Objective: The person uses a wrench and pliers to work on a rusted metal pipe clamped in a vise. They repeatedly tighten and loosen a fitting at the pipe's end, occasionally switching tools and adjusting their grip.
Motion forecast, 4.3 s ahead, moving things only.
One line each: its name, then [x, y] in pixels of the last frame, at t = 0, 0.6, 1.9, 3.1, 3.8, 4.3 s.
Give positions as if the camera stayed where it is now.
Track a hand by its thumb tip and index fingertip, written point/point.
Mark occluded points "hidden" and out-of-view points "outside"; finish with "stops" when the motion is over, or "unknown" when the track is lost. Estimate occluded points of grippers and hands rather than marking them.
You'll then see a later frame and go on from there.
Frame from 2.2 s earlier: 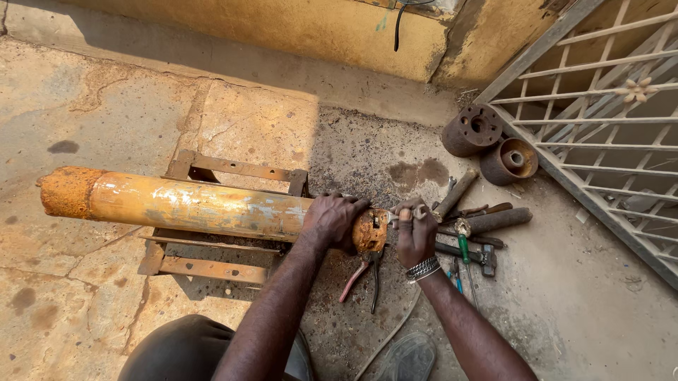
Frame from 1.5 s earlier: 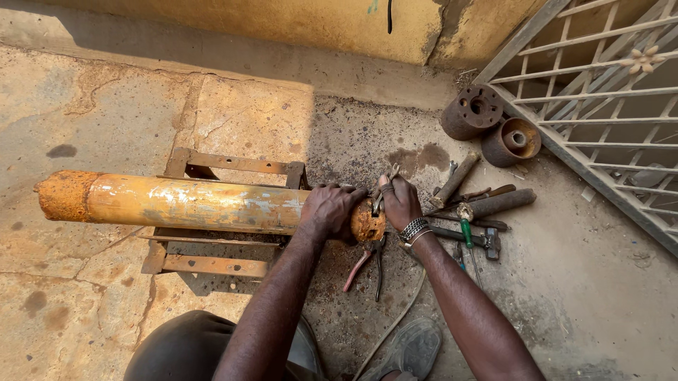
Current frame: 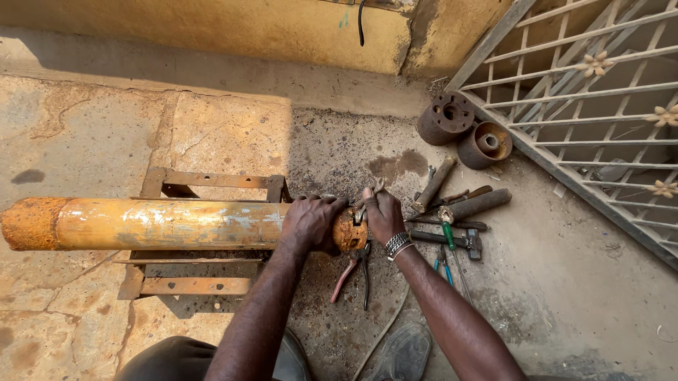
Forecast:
small open-ended steel wrench: [370, 199] [368, 221] [371, 196] [364, 195] [368, 193] [358, 235]
right hand: [367, 190]/[363, 204] [362, 218]/[362, 222] [372, 189]/[366, 194] [361, 191]/[359, 202] [363, 185]/[360, 192] [356, 235]/[353, 232]

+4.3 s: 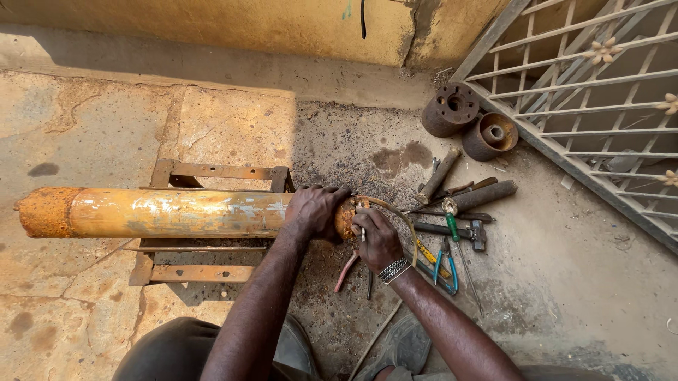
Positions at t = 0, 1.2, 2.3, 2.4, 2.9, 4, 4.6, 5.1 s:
small open-ended steel wrench: [361, 222] [384, 205] [386, 190] [371, 184] [373, 183] [363, 226] [374, 210] [367, 200]
right hand: [359, 222]/[356, 220] [378, 201]/[374, 203] [383, 184]/[376, 190] [371, 175]/[367, 184] [376, 175]/[370, 182] [362, 224]/[363, 226] [372, 218]/[373, 208] [372, 212]/[370, 195]

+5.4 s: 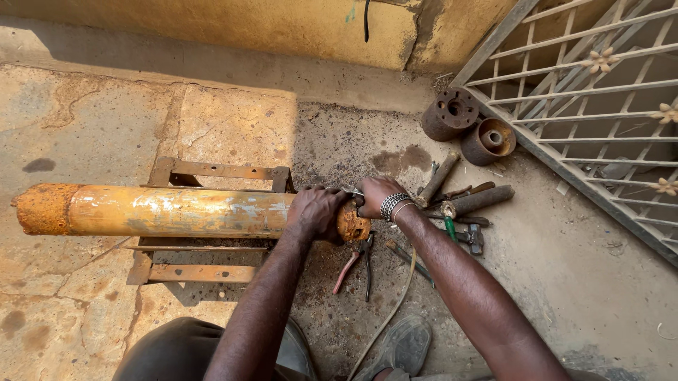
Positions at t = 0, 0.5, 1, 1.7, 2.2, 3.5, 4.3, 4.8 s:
small open-ended steel wrench: [354, 194] [373, 194] [400, 220] [410, 215] [418, 211] [367, 211] stops
red-handled pliers: [357, 265] [357, 265] [357, 265] [357, 265] [357, 265] [357, 265] [374, 285] [421, 161]
left hand: [344, 246]/[348, 194] [343, 247]/[350, 194] [339, 250]/[349, 191] [332, 233]/[349, 187] [345, 236]/[353, 178] [356, 236]/[360, 201] stops
right hand: [368, 209]/[369, 205] [372, 207]/[370, 200] [394, 215]/[387, 214] [369, 218]/[353, 214] [413, 206]/[402, 215] [369, 223]/[367, 206] [365, 285]/[366, 260] [399, 192]/[395, 159]

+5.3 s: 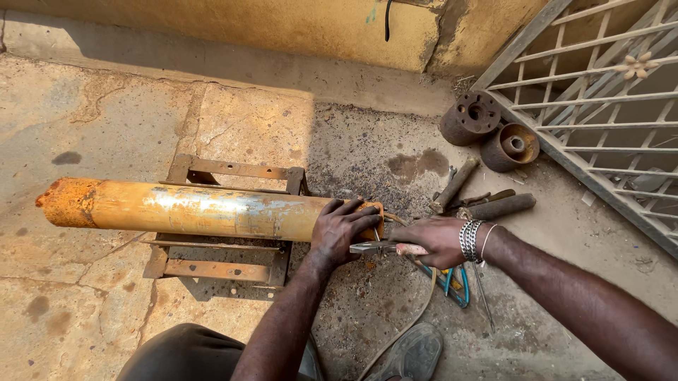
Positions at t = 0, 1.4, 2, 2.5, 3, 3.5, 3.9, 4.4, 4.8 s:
small open-ended steel wrench: hidden [427, 213] [378, 206] [379, 238] [381, 202] [397, 199] [382, 239] [373, 239] [381, 203]
red-handled pliers: [390, 249] [380, 274] stops
left hand: [368, 254]/[377, 214] [359, 251]/[358, 199] [359, 249]/[352, 204] [355, 242]/[355, 210] [348, 230]/[354, 206] [352, 237]/[355, 206] [351, 230]/[353, 206] [349, 229]/[353, 205] [355, 237]/[349, 208]
right hand: [419, 242]/[393, 228] [423, 204]/[410, 209] [374, 202]/[377, 208] [369, 252]/[374, 248] [378, 189]/[375, 199] [401, 187]/[392, 198] [379, 238]/[376, 236] [378, 239]/[373, 235] [379, 191]/[373, 199]

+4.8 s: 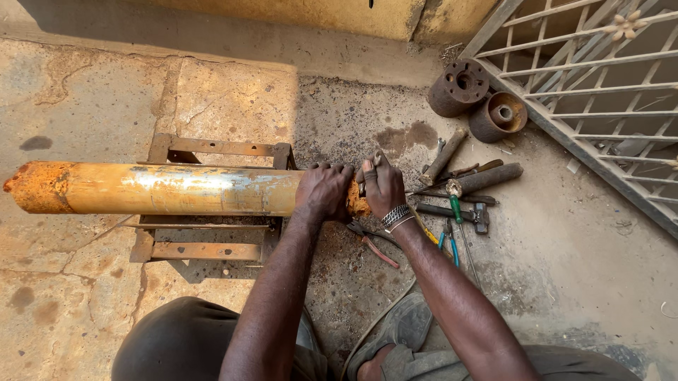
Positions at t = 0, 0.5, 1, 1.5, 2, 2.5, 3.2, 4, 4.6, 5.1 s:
small open-ended steel wrench: [371, 171] [372, 172] [370, 169] [371, 175] [374, 182] [371, 185] [387, 189] [363, 204] [388, 183] [383, 167]
left hand: [346, 207]/[339, 179] [345, 212]/[337, 178] [345, 213]/[341, 175] [347, 212]/[340, 175] [348, 212]/[340, 177] [345, 212]/[339, 175] [339, 203]/[343, 179] [342, 206]/[341, 178] [338, 196]/[344, 174] [337, 198]/[342, 180]
right hand: [368, 159]/[363, 168] [368, 156]/[363, 167] [367, 159]/[361, 169] [366, 165]/[363, 172] [373, 170]/[364, 176] [366, 176]/[363, 180] [389, 182]/[381, 185] [359, 208]/[359, 205] [390, 172]/[382, 177] [384, 157]/[378, 166]

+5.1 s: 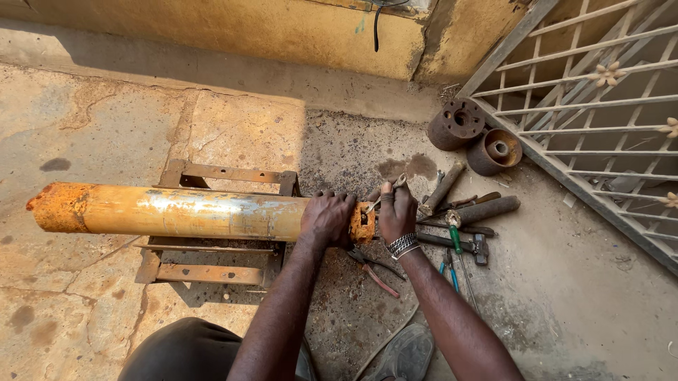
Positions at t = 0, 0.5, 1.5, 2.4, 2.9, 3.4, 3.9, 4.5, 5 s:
small open-ended steel wrench: [386, 194] [385, 193] [378, 197] [384, 203] [388, 205] [387, 194] [378, 195] [374, 196] [373, 205]
left hand: [339, 223]/[344, 205] [339, 220]/[344, 203] [346, 235]/[344, 201] [348, 242]/[340, 203] [344, 227]/[343, 201] [342, 224]/[344, 202] [340, 216]/[345, 200] [340, 222]/[342, 200] [343, 225]/[342, 198]
right hand: [386, 184]/[380, 193] [383, 187]/[377, 191] [375, 188]/[369, 196] [382, 198]/[374, 201] [388, 196]/[379, 198] [386, 183]/[376, 196] [381, 181]/[374, 196] [367, 192]/[364, 200] [368, 199]/[365, 202]

